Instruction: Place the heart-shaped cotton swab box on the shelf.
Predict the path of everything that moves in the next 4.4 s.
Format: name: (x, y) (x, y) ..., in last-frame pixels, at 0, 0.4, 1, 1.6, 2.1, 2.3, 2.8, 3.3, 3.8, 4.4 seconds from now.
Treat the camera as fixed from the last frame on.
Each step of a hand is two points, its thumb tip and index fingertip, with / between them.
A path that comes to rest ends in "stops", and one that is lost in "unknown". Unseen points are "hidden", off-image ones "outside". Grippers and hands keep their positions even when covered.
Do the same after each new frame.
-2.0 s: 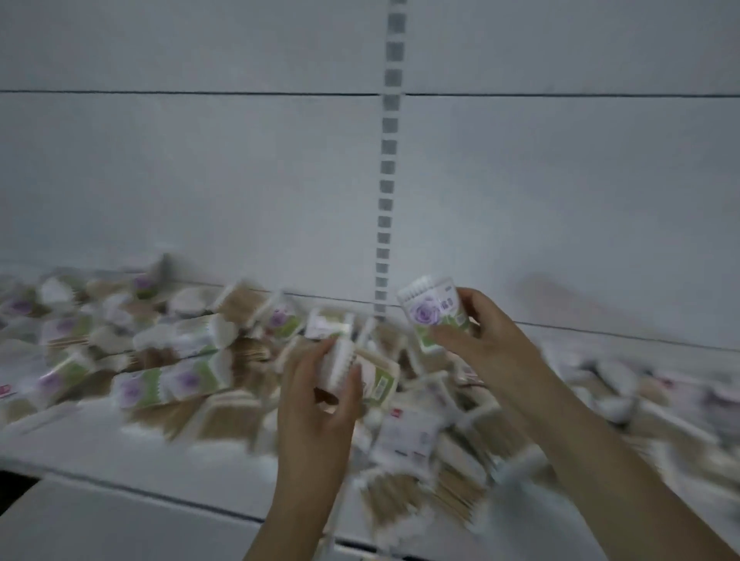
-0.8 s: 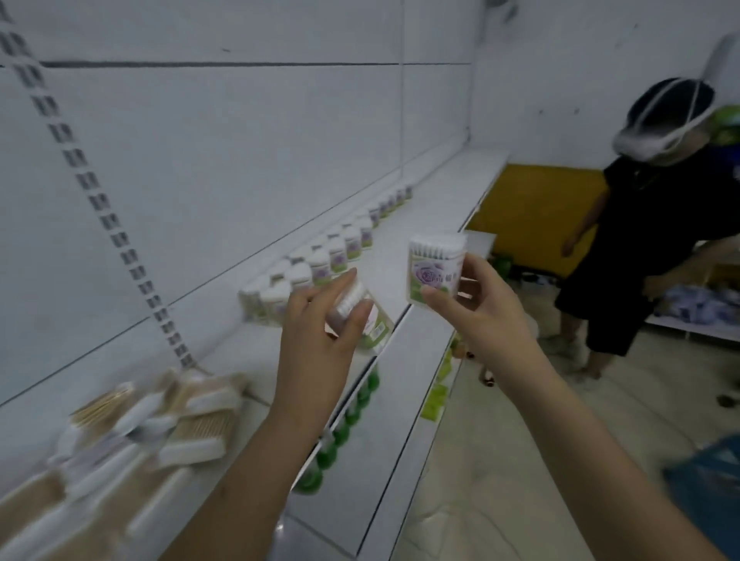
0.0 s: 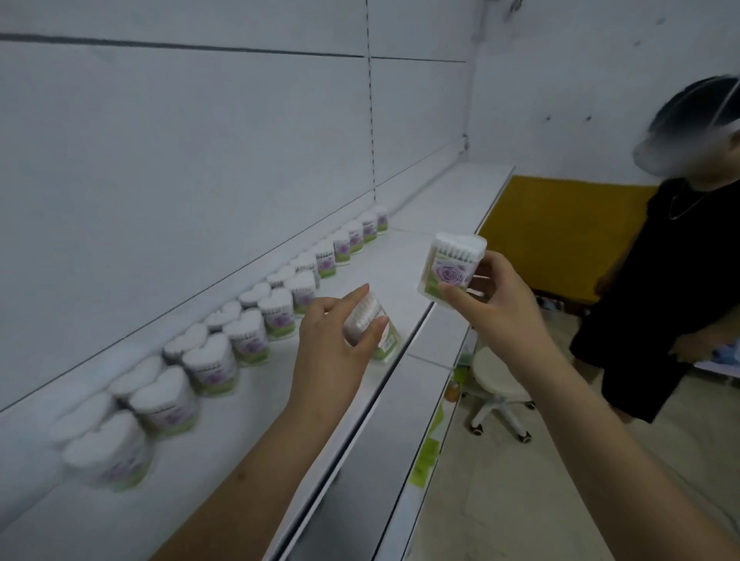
heart-shaped cotton swab box: (373, 327) (369, 286) (336, 256) (346, 254) hidden hidden hidden hidden hidden hidden
heart-shaped cotton swab box: (452, 268) (406, 251) (345, 256) (343, 259) hidden hidden hidden hidden hidden hidden
left hand: (380, 316)/(366, 283) (374, 291)/(355, 261) (341, 267)/(317, 262) (346, 271)/(315, 261) (313, 328)/(263, 336) (231, 507)/(128, 555) unknown
right hand: (439, 283)/(458, 256) (402, 265)/(409, 244) (351, 267)/(344, 246) (356, 265)/(341, 239) (272, 244)/(220, 225) (56, 428)/outside unknown

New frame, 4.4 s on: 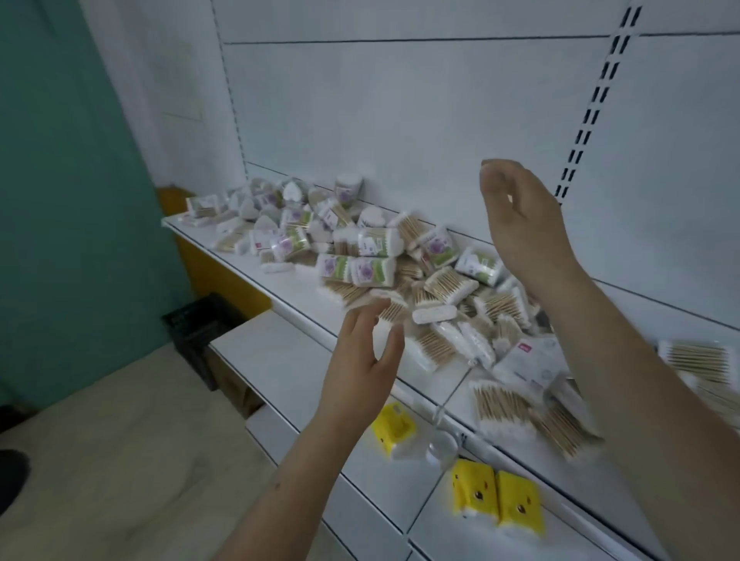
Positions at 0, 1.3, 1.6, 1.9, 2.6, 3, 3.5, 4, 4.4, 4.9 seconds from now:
heart-shaped cotton swab box: (372, 272) (371, 275) (375, 288) (414, 300) hidden hidden hidden hidden hidden hidden
heart-shaped cotton swab box: (479, 266) (474, 255) (472, 258) (536, 283) hidden hidden hidden hidden hidden hidden
left hand: (400, 324)/(393, 298) (375, 293)/(374, 264) (377, 310)/(381, 275) (415, 328)/(424, 289) unknown
right hand: (488, 168)/(480, 164) (457, 262)/(475, 239) (447, 263)/(472, 239) (499, 284)/(536, 257) unknown

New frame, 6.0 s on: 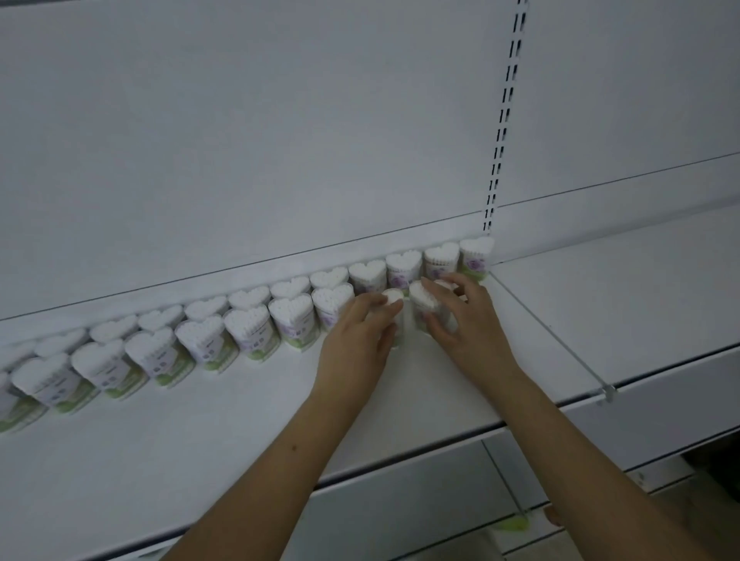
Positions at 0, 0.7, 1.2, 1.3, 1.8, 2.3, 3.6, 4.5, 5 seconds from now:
heart-shaped cotton swab box: (391, 315) (381, 291) (376, 295) stops
heart-shaped cotton swab box: (429, 304) (412, 291) stops
left hand: (386, 327)/(395, 305) (381, 311)/(376, 300) (313, 325)/(302, 292) (259, 346)/(246, 312) outside outside unknown
right hand: (425, 314)/(426, 283) (411, 290)/(421, 261) (328, 236)/(326, 209) (244, 243)/(242, 214) outside unknown

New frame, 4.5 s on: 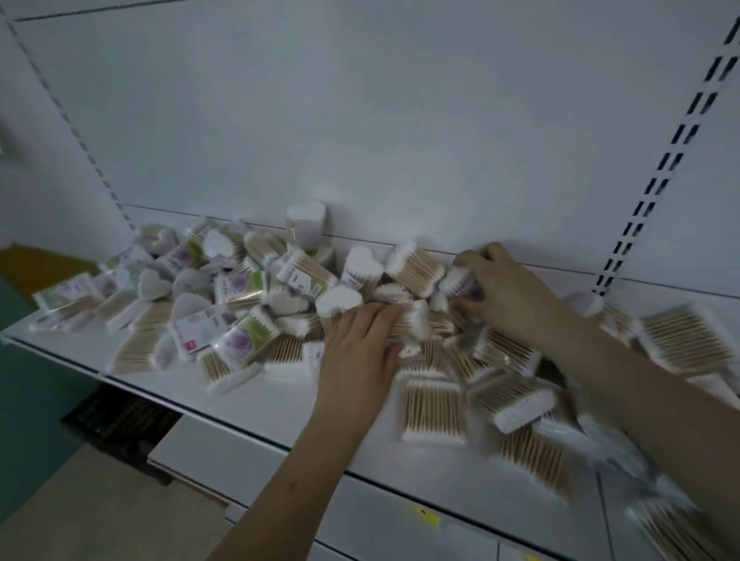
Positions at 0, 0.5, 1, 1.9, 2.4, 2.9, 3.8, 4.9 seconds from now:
heart-shaped cotton swab box: (405, 320) (428, 329) outside hidden hidden hidden hidden hidden
heart-shaped cotton swab box: (461, 285) (568, 271) outside hidden hidden hidden hidden hidden
left hand: (396, 347)/(395, 306) (427, 351)/(420, 295) outside unknown
right hand: (452, 302)/(454, 261) (540, 277)/(572, 225) unknown

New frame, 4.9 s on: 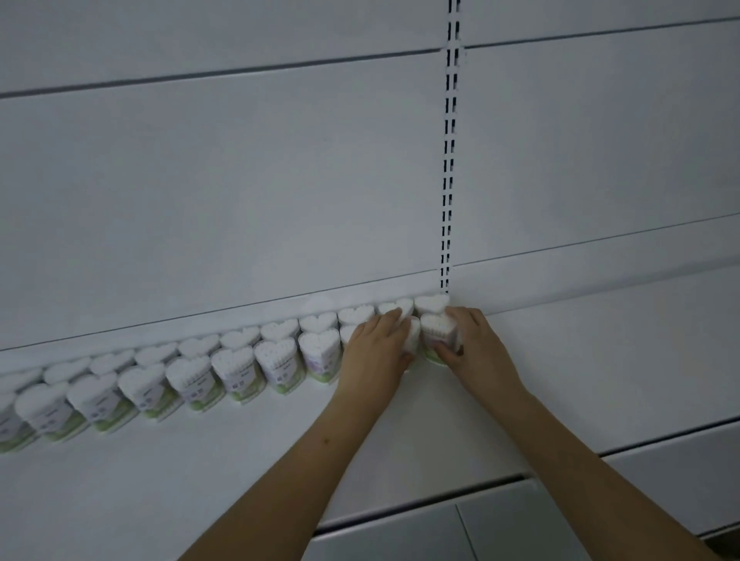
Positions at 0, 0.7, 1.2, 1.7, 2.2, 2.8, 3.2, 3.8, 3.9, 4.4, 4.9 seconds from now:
heart-shaped cotton swab box: (408, 339) (406, 334) (339, 346) hidden hidden hidden hidden hidden hidden hidden hidden
heart-shaped cotton swab box: (439, 334) (433, 330) (352, 343) hidden hidden hidden hidden hidden hidden hidden hidden
left hand: (405, 376)/(404, 337) (406, 360)/(405, 322) (217, 384)/(190, 349) outside outside unknown
right hand: (432, 344)/(443, 313) (427, 338)/(440, 295) (181, 306)/(194, 254) outside unknown

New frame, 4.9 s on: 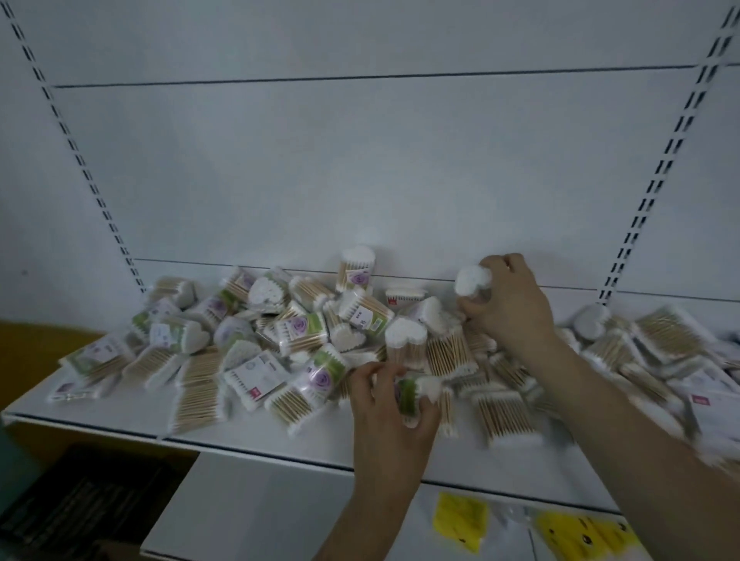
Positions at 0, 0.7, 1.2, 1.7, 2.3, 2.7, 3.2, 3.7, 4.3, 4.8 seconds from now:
heart-shaped cotton swab box: (416, 394) (523, 440) outside outside outside outside outside outside outside outside
heart-shaped cotton swab box: (474, 286) (649, 375) outside hidden hidden hidden hidden hidden outside outside
left hand: (425, 399)/(409, 370) (515, 426)/(529, 409) outside outside outside outside outside outside outside outside
right hand: (462, 303)/(480, 274) (628, 364)/(678, 333) outside unknown

